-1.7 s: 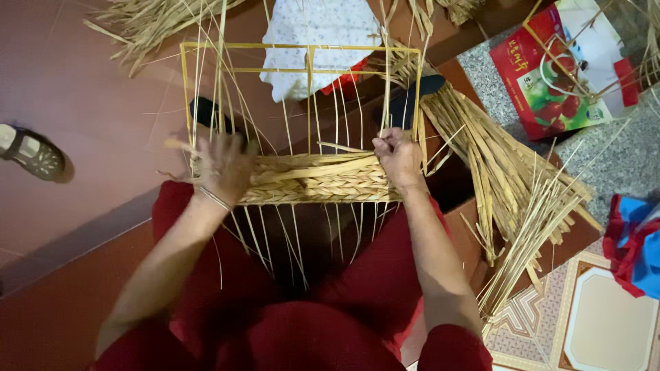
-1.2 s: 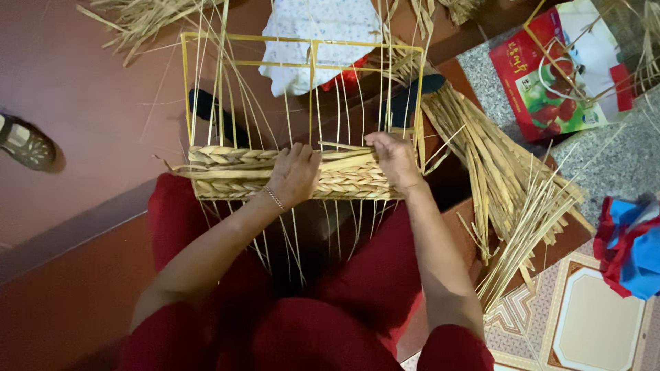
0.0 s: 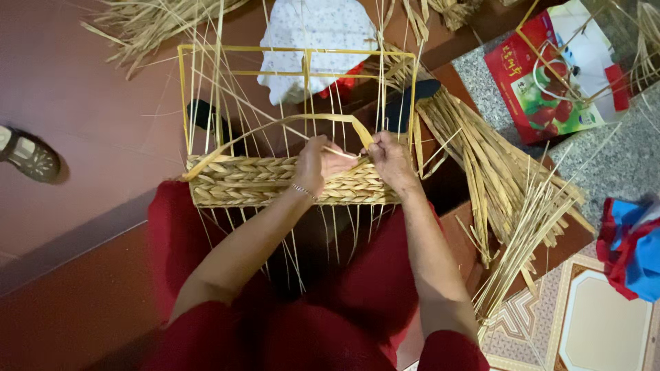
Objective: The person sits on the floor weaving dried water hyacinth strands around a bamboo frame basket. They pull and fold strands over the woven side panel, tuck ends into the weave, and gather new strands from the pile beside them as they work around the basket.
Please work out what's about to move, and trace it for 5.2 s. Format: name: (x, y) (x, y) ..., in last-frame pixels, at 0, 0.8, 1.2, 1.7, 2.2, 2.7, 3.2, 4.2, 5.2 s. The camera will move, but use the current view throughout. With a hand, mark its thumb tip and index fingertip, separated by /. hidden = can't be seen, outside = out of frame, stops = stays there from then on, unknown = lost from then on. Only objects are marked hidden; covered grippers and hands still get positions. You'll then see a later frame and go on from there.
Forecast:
long dried water hyacinth strand: (278, 122) (242, 72) (240, 80) (218, 117) (195, 155) (172, 195) (179, 186) (221, 182) (227, 192)
short dried water hyacinth strand: hidden hidden (340, 168) (334, 191) (271, 202) (262, 209) (277, 180) (311, 117) (258, 189)
left hand: (325, 137)/(339, 148) (326, 126)/(328, 91) (306, 171)/(311, 167) (301, 228)/(303, 213) (227, 174)/(224, 178) (234, 163)/(233, 160) (258, 156)/(270, 154) (332, 140)/(333, 141) (322, 161)/(322, 156)
right hand: (369, 144)/(369, 144) (357, 151)/(358, 148) (368, 140)/(368, 146) (371, 140)/(369, 133) (363, 129)/(365, 117) (363, 146)/(369, 130) (354, 165)/(348, 152) (356, 146)/(356, 143) (348, 147)/(350, 150)

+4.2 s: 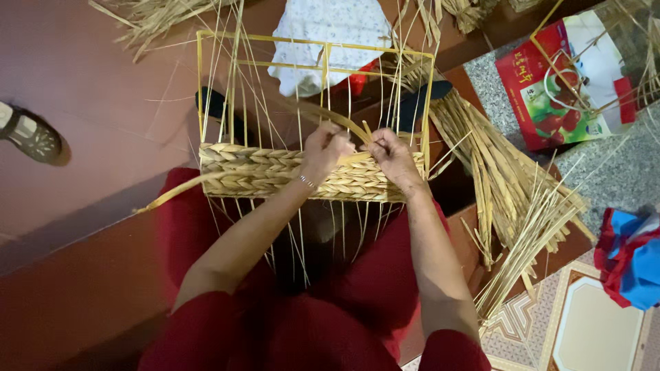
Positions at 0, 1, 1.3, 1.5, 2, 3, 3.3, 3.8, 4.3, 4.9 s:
long dried water hyacinth strand: (232, 173) (237, 183) (242, 184) (240, 177) (235, 168) (283, 131) (268, 129) (239, 144) (240, 168) (245, 155)
short dried water hyacinth strand: (325, 113) (268, 182) (268, 179) (322, 172) (323, 170) (324, 165) (314, 179) (298, 204) (294, 206) (288, 113)
left hand: (345, 138)/(345, 138) (333, 158)/(333, 152) (329, 161)/(323, 156) (320, 151)/(309, 147) (296, 169)/(296, 160) (341, 121)/(339, 123) (322, 144)/(336, 155) (290, 147)/(293, 142) (293, 184)/(302, 156) (318, 140)/(315, 138)
right hand: (368, 145)/(368, 142) (359, 145)/(361, 148) (363, 141)/(366, 146) (359, 140)/(364, 139) (355, 146)/(346, 137) (355, 143)/(356, 145) (347, 145)/(348, 140) (348, 144)/(346, 148) (349, 138)/(349, 128) (340, 144)/(336, 142)

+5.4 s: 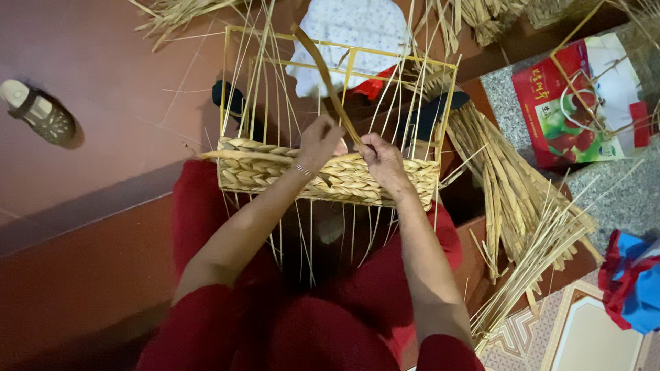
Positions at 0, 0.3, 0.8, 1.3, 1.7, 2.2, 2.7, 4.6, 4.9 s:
woven basket with yellow frame: (335, 126) (335, 128) (335, 128) (318, 131) (321, 130) (322, 130) (320, 132) (333, 127) (334, 125)
long dried water hyacinth strand: (268, 158) (267, 162) (259, 162) (281, 165) (282, 166) (284, 162) (283, 162) (275, 161) (238, 156)
short dried water hyacinth strand: (325, 77) (284, 120) (265, 134) hidden hidden hidden hidden (267, 146) (267, 145)
wide dried water hyacinth strand: hidden hidden hidden hidden hidden hidden hidden (75, 179) (185, 146)
left hand: (343, 132)/(338, 134) (349, 154)/(346, 150) (317, 154)/(319, 147) (293, 154)/(275, 150) (282, 151)/(271, 139) (278, 152)/(270, 138) (275, 151)/(268, 143) (26, 120)/(18, 106) (301, 144)/(305, 139)
right hand: (358, 146)/(359, 145) (352, 150)/(348, 144) (354, 142)/(357, 147) (356, 149)/(361, 139) (479, 214)/(484, 215) (483, 219)/(487, 218) (425, 198)/(427, 176) (358, 189)/(354, 184) (361, 146)/(362, 136)

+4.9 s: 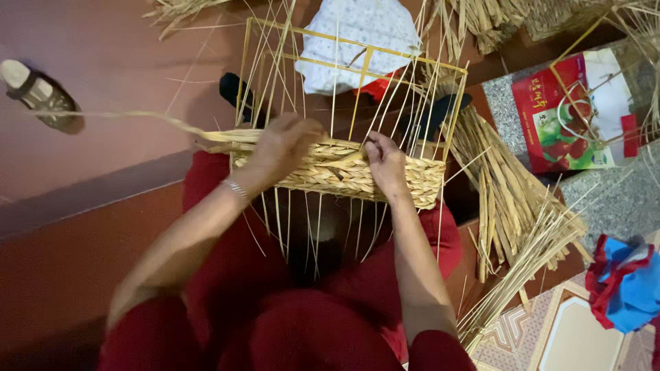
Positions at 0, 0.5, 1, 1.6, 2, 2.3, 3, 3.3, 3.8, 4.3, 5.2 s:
long dried water hyacinth strand: (247, 148) (272, 154) (274, 154) hidden hidden hidden hidden hidden hidden hidden hidden
short dried water hyacinth strand: (277, 139) (275, 138) (277, 136) (281, 130) (285, 125) hidden hidden hidden hidden hidden hidden
wide dried water hyacinth strand: (201, 134) (275, 146) (282, 143) (292, 132) (301, 56) (304, 54) (370, 78) (357, 73) (345, 77) (310, 97) (246, 151)
left hand: (314, 138)/(320, 134) (355, 150)/(352, 146) (346, 157)/(358, 148) (295, 145)/(289, 148) (344, 144)/(357, 136) (351, 130)/(345, 120) (335, 131)/(327, 131) (314, 136)/(311, 141) (287, 120)/(291, 125) (257, 131)/(264, 142) (294, 164)/(286, 162)
right hand: (370, 144)/(370, 134) (368, 159)/(368, 156) (368, 143)/(371, 139) (358, 148)/(351, 140) (362, 136)/(363, 132) (362, 132)/(362, 122) (353, 139)/(355, 126) (348, 138)/(353, 134) (448, 149)/(444, 150) (435, 166)/(435, 168) (346, 146)/(340, 134)

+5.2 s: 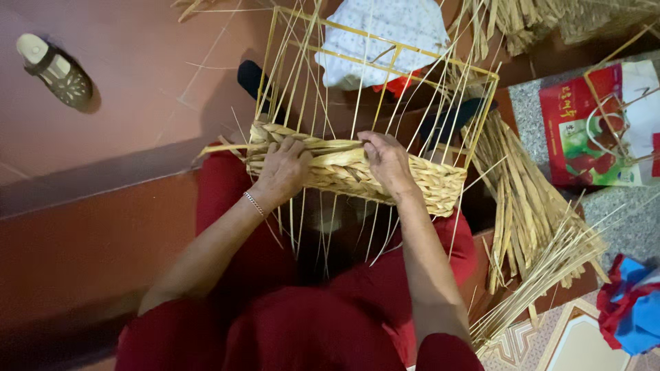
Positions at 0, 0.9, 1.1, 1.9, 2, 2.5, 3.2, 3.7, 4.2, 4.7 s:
wide dried water hyacinth strand: (263, 146) (295, 92) (291, 94) (235, 113) (249, 98) (241, 123) (244, 121) (247, 120) (237, 120) (242, 126)
left hand: (311, 162)/(303, 160) (368, 112)/(359, 107) (340, 113)/(349, 120) (311, 140)/(306, 136) (312, 141)/(304, 136) (234, 126)/(217, 120) (304, 139)/(306, 137) (342, 123)/(337, 115) (324, 124)/(329, 127) (328, 110)/(326, 109)
right hand: (365, 147)/(360, 135) (366, 140)/(363, 137) (365, 138)/(360, 133) (356, 135)/(356, 132) (362, 134)/(364, 134) (368, 132)/(378, 118) (351, 153)/(348, 137) (357, 137)/(356, 132) (355, 130)/(351, 126) (355, 132)/(352, 127)

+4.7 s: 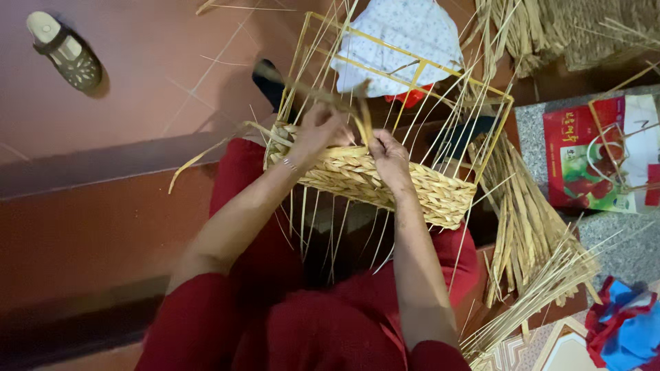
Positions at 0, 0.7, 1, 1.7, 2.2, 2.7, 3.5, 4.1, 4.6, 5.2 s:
wide dried water hyacinth strand: (258, 127) (226, 145) (242, 135) (220, 146) (251, 136) (261, 78) (296, 97) (320, 132) (301, 133) (292, 107)
left hand: (346, 118)/(343, 117) (344, 108)/(344, 64) (316, 140)/(317, 135) (282, 126)/(289, 109) (314, 152)/(315, 146) (333, 135)/(345, 129) (325, 119)/(338, 131) (308, 138)/(306, 122) (300, 134)/(291, 129) (319, 144)/(322, 129)
right hand: (369, 142)/(366, 137) (362, 147)/(357, 140) (363, 137)/(365, 138) (364, 136)/(369, 126) (354, 139)/(357, 132) (354, 131)/(355, 138) (351, 132)/(354, 129) (347, 130)/(347, 131) (352, 129)/(355, 132) (350, 126)/(341, 122)

